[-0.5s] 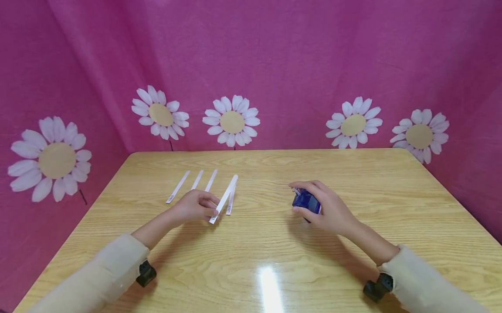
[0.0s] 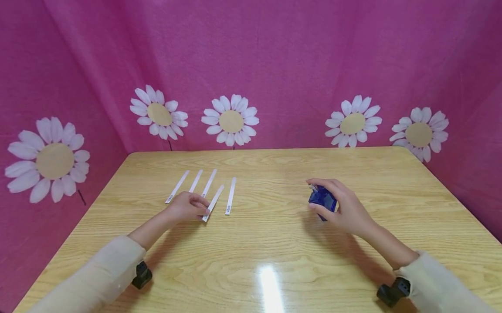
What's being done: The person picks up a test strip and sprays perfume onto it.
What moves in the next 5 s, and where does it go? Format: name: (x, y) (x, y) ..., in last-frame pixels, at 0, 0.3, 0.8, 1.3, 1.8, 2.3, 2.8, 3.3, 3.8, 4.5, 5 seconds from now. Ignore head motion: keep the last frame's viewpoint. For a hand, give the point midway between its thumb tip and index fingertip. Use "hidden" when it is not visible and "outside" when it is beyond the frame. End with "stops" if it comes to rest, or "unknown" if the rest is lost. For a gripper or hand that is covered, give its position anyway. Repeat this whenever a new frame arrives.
white paper test strip: (231, 196) (231, 196) (232, 194) (232, 194) (234, 195) (235, 195) (236, 195) (258, 207) (257, 206) (252, 204) (241, 202)
blue perfume bottle: (322, 201) (328, 201) (331, 201) (334, 202) (334, 203) (335, 204) (336, 205) (336, 206) (334, 206) (323, 202) (312, 199)
left hand: (215, 207) (215, 204) (236, 205) (236, 206) (235, 206) (241, 204) (241, 205) (245, 209) (248, 211) (249, 210) (243, 209)
right hand: (310, 192) (315, 192) (318, 191) (321, 192) (321, 194) (322, 195) (324, 196) (324, 196) (321, 196) (311, 194) (300, 191)

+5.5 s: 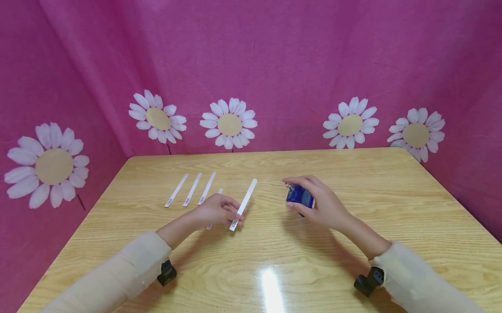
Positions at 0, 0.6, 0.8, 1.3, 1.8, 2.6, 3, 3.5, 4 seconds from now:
white paper test strip: (244, 204) (248, 205) (249, 206) (250, 207) (249, 206) (234, 194) stops
blue perfume bottle: (300, 198) (288, 198) (285, 198) (282, 199) (280, 204) (305, 191) (313, 190) (326, 187) (326, 188)
left hand: (244, 211) (247, 211) (248, 212) (250, 214) (250, 213) (237, 200) (237, 194) (235, 195) (233, 197)
right hand: (287, 191) (276, 190) (273, 191) (270, 194) (268, 200) (295, 183) (303, 180) (318, 175) (322, 176)

